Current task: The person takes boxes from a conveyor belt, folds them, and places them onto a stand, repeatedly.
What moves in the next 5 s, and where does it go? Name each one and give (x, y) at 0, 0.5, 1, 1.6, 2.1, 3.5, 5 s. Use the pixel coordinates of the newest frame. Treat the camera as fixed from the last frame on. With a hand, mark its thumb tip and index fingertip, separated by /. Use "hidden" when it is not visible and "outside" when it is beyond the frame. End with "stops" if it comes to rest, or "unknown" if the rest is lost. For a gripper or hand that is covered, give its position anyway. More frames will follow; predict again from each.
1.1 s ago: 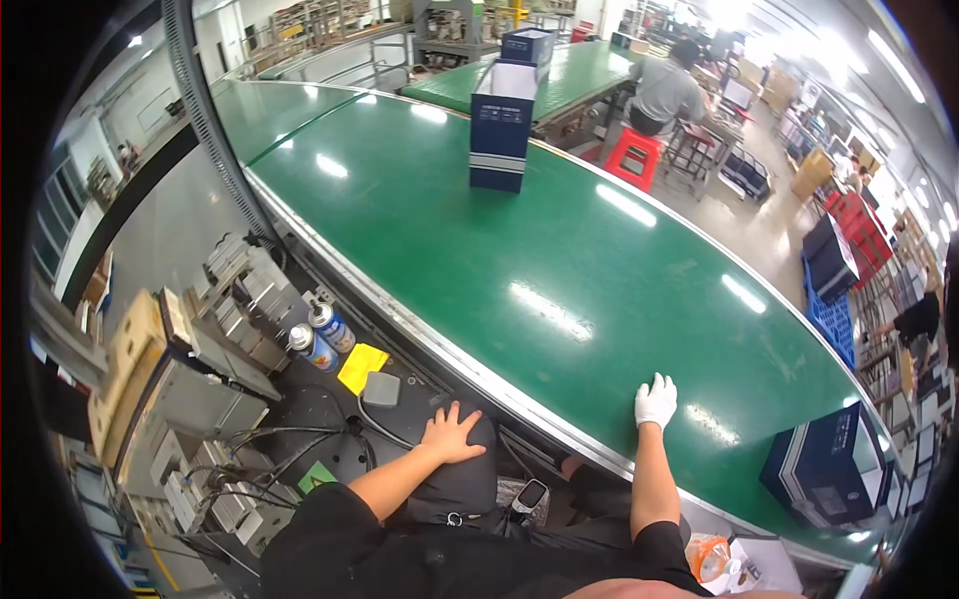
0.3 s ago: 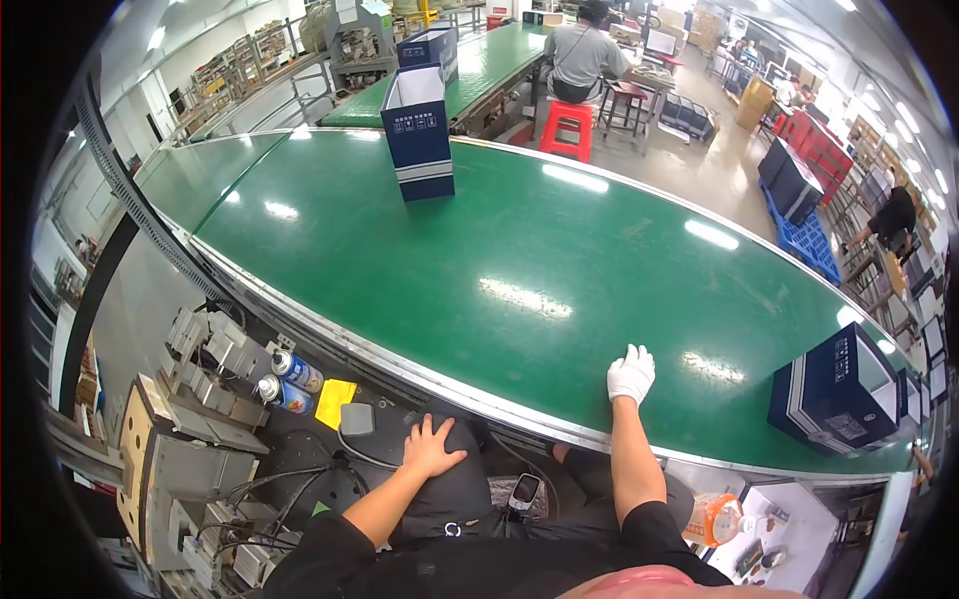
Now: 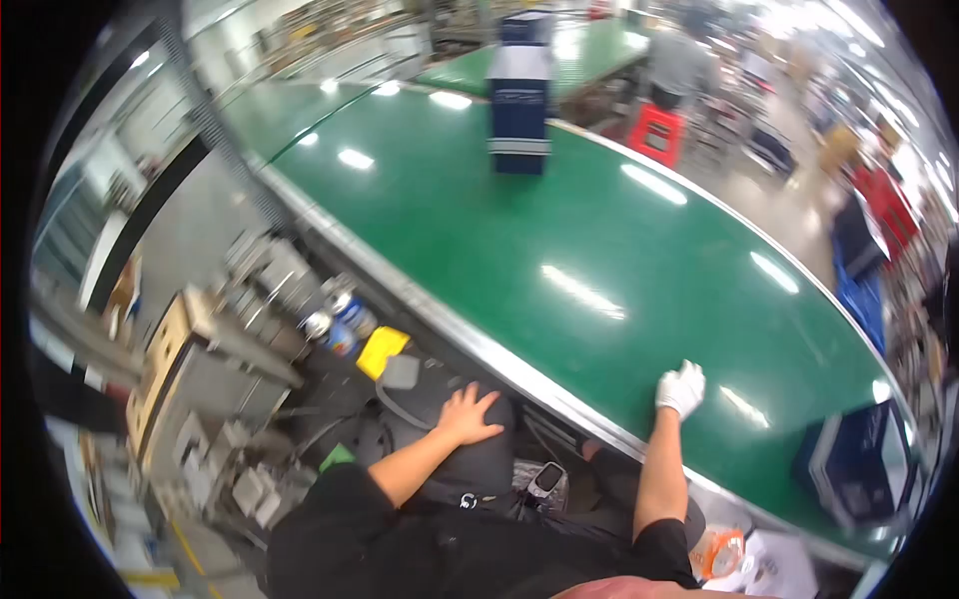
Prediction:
navy blue cardboard box: hidden hidden (149, 374) (165, 378) (127, 349) (636, 240) (709, 346)
left hand: (497, 428)/(493, 393) (405, 393)/(402, 381) (222, 340)/(221, 340) (201, 330)/(194, 337) (103, 265)/(98, 276) (503, 148)/(514, 157) (726, 394)/(735, 367)
right hand: (678, 376)/(686, 367) (684, 376)/(694, 366) (688, 377)/(700, 366) (680, 377)/(692, 366) (680, 382)/(695, 375) (723, 302)/(719, 276) (592, 301)/(613, 287)

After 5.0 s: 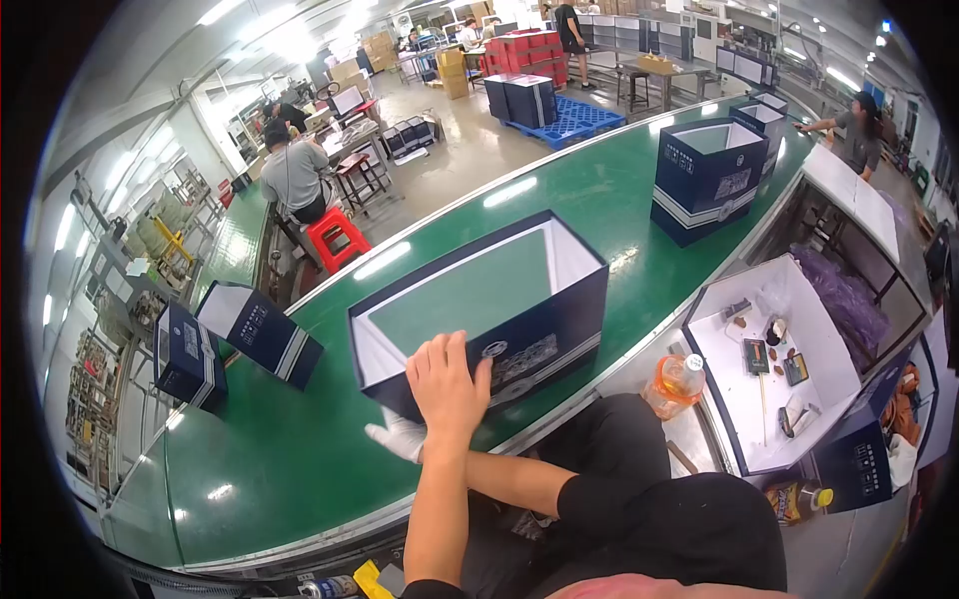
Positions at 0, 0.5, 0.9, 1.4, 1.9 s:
navy blue cardboard box: (482, 326) (644, 236) stops
left hand: (484, 363)/(461, 349) outside (552, 597)/(580, 593) outside outside
right hand: (376, 424)/(379, 397) (528, 334)/(527, 328) (532, 374)/(535, 369) (533, 396)/(537, 387) (540, 394)/(543, 384)

